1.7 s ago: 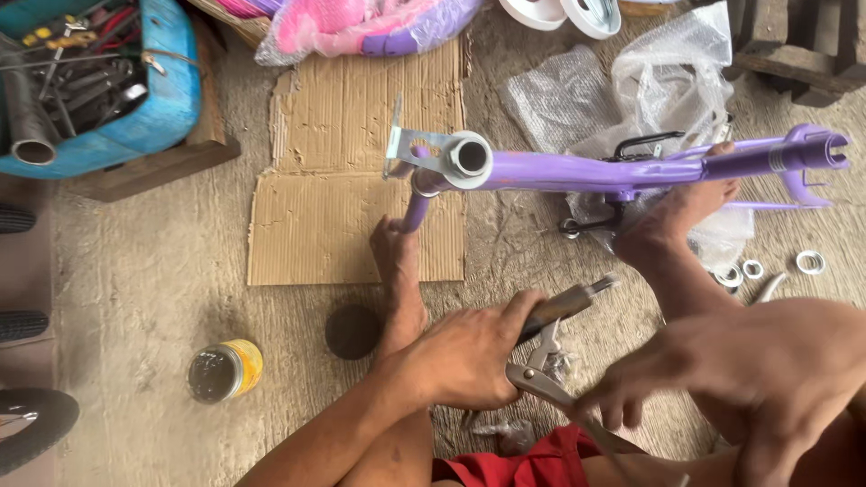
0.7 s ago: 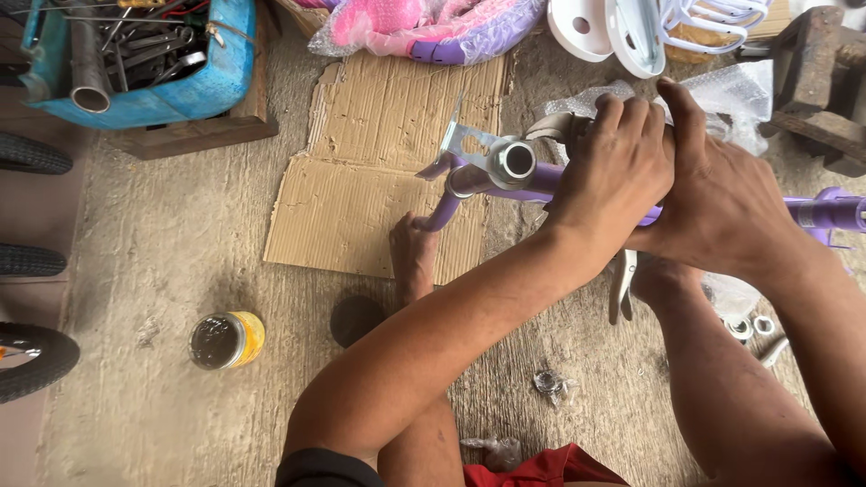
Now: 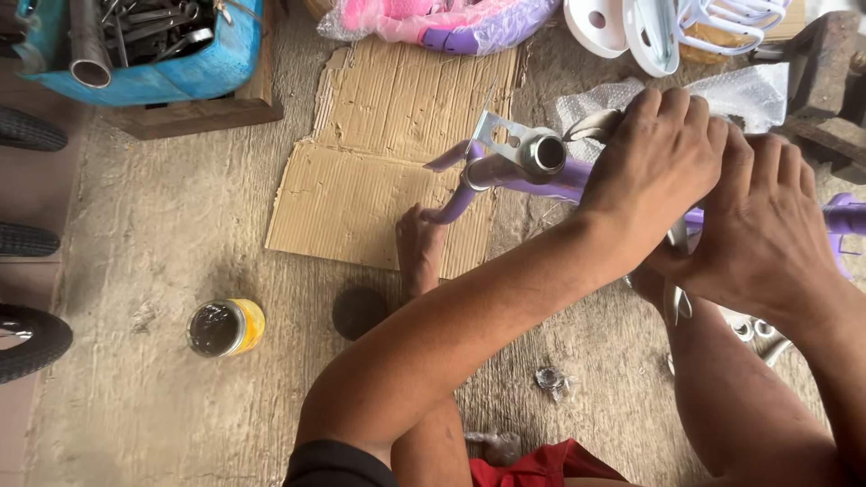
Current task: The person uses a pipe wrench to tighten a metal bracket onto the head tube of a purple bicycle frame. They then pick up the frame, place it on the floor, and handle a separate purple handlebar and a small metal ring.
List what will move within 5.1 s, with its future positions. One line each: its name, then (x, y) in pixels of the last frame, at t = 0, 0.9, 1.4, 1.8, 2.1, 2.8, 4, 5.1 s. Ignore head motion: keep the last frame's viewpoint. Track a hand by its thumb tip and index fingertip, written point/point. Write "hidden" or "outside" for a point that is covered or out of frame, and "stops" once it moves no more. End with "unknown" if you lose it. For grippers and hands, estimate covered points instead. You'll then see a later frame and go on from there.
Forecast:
large locking pliers with a black grip: (602, 129) (628, 118) (598, 128) (612, 113) (599, 128) (640, 155) (610, 128) (636, 213)
purple bicycle frame with fork and metal bracket: (575, 179) (575, 179) (575, 179) (575, 179) (575, 179) (575, 179) (575, 179) (512, 196)
left hand: (657, 156)/(668, 129) (698, 151)/(727, 103) (669, 160)/(683, 112) (675, 139)/(690, 98) (663, 141)/(674, 104) (685, 276)/(709, 253) (701, 130)/(684, 139) (489, 217)/(470, 232)
right hand: (644, 265)/(731, 133) (658, 232)/(709, 131) (640, 223)/(680, 137) (657, 216)/(684, 135) (655, 210)/(689, 151) (671, 188)/(700, 158) (675, 187)/(700, 154) (692, 258)/(659, 249)

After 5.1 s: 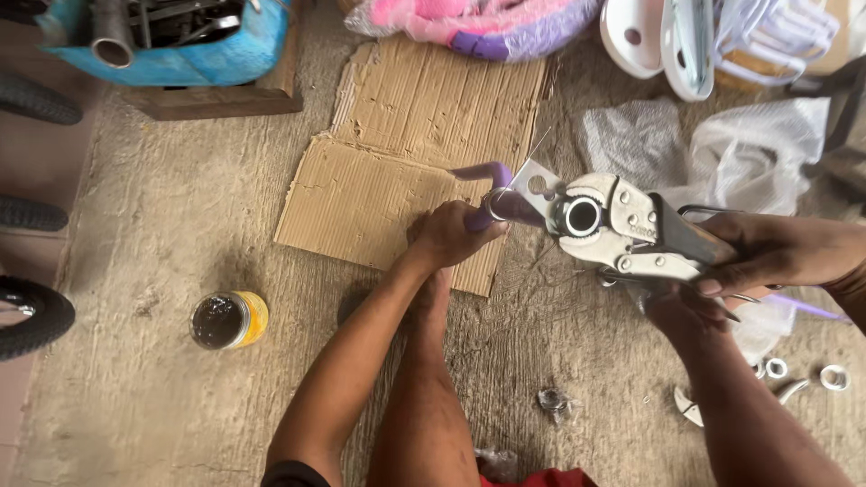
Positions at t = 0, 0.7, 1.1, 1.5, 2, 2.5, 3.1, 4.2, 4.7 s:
large locking pliers with a black grip: (656, 241) (599, 296) (587, 294) (574, 296) (557, 314) (615, 307) (655, 303) (600, 308) (595, 313)
purple bicycle frame with fork and metal bracket: (530, 212) (655, 247) (671, 232) (667, 231) (684, 238) stops
left hand: (504, 230)/(482, 242) (484, 222)/(474, 235) (492, 221)/(483, 214) (492, 221)/(478, 213) (537, 444)/(517, 380) (507, 393)/(490, 336) (656, 446)/(621, 456) (656, 360)/(655, 354) (655, 377)/(660, 361)
right hand: (711, 294)/(676, 280) (607, 356)/(598, 367) (563, 347)/(539, 370) (553, 357)/(548, 375) (552, 378)/(535, 374) (622, 359)/(607, 329) (667, 335)/(654, 307) (675, 322)/(635, 331) (678, 380)/(584, 357)

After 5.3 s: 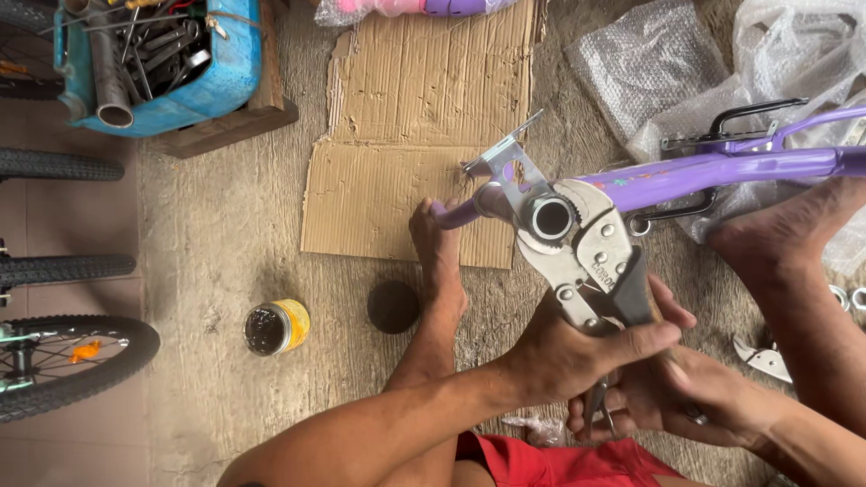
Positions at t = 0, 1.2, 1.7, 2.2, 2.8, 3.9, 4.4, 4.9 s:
large locking pliers with a black grip: (606, 284) (604, 289) (624, 295) (611, 284) (602, 283) (605, 287) (601, 284) (590, 298)
purple bicycle frame with fork and metal bracket: (670, 179) (670, 179) (670, 179) (670, 179) (670, 179) (670, 179) (670, 179) (693, 174)
left hand: (668, 335)/(664, 319) (639, 370)/(651, 328) (647, 369)/(671, 315) (642, 341)/(652, 306) (639, 334)/(645, 326) (636, 334)/(638, 337) (652, 327)/(640, 346) (531, 221)/(504, 165)
right hand: (678, 360)/(575, 352) (635, 371)/(613, 322) (663, 363)/(650, 296) outside/(819, 139) outside/(843, 145) outside/(834, 143) (620, 405)/(585, 402) (575, 386)/(573, 397)

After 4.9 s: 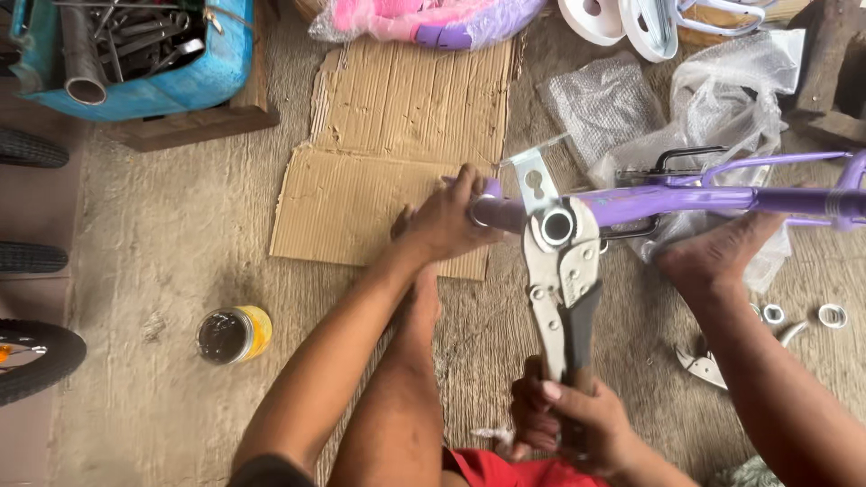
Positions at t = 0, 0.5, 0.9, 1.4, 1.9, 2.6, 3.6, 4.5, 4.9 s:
large locking pliers with a black grip: (564, 304) (553, 317) (537, 295) (539, 314) (503, 269) (514, 322) (547, 319) (544, 344) (587, 362)
purple bicycle frame with fork and metal bracket: (649, 200) (631, 206) (636, 195) (653, 198) (646, 192) (655, 222) (655, 209) (649, 188) (618, 130)
left hand: (506, 236)/(483, 183) (493, 214)/(479, 195) (500, 206)/(484, 195) (507, 202)/(491, 201) (494, 199)/(477, 203) (465, 259)/(462, 227) (481, 340)/(446, 315) (478, 197)/(468, 180) (498, 149)/(482, 139)
right hand: (552, 387)/(548, 401) (524, 395)/(523, 411) (473, 361)/(465, 391) (491, 354)/(471, 379) (418, 294)/(391, 306) (427, 374)/(419, 363) (493, 395)/(496, 382) (565, 362)/(572, 353) (687, 187)/(699, 144)

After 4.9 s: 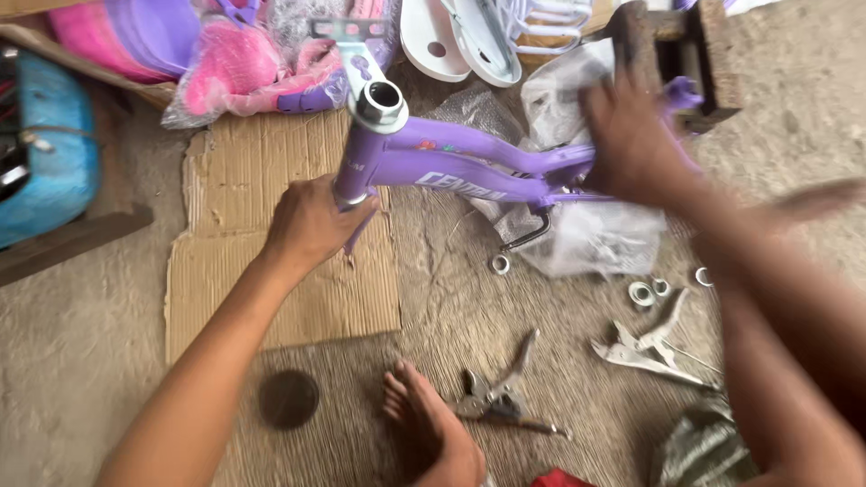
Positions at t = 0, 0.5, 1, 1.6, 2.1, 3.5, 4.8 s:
purple bicycle frame with fork and metal bracket: (474, 165) (491, 160) outside outside outside outside outside
left hand: (375, 203)/(360, 196) (336, 180)/(314, 176) outside outside outside/(653, 9) outside (653, 480)/(646, 479)
right hand: (558, 194)/(559, 154) (613, 185)/(574, 171) (733, 183)/(666, 200) outside outside outside (715, 34)/(708, 68)

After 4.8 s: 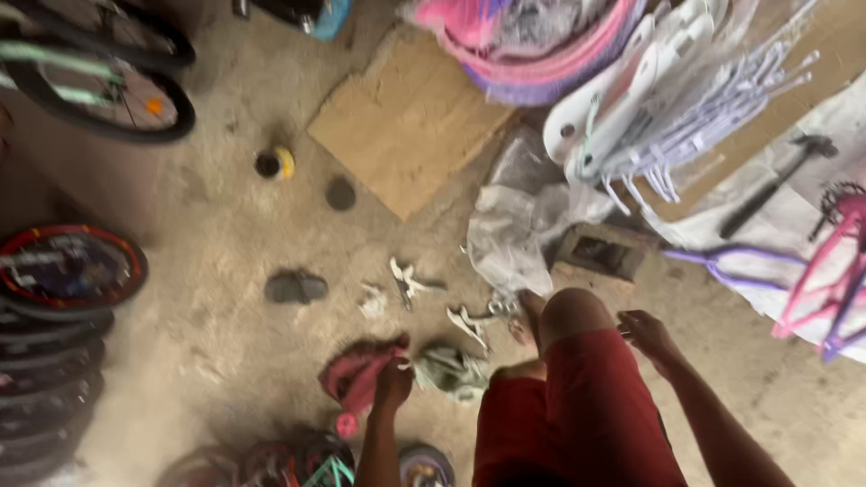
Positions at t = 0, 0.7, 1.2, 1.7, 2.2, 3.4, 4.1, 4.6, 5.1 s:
purple bicycle frame without a fork: hidden outside outside outside (492, 100) (513, 203) (549, 245) (501, 236) (545, 214)
loose purple bicycle fork: (731, 262) (731, 262) (731, 262) (731, 262) (731, 262) (731, 262) (731, 262) (731, 262) (686, 291)
left hand: (405, 353)/(406, 351) (341, 239)/(343, 246) (305, 67)/(311, 80) (335, 42)/(339, 47) (549, 53)/(537, 66) (502, 206)/(511, 197) (528, 246)/(528, 232) (488, 239)/(476, 229) (536, 230)/(527, 216)
right hand: (617, 299)/(613, 300) outside outside outside/(514, 17) (284, 267)/(308, 263) (390, 381)/(389, 385) (595, 345)/(602, 345) (680, 283)/(688, 295) (703, 276)/(712, 260)

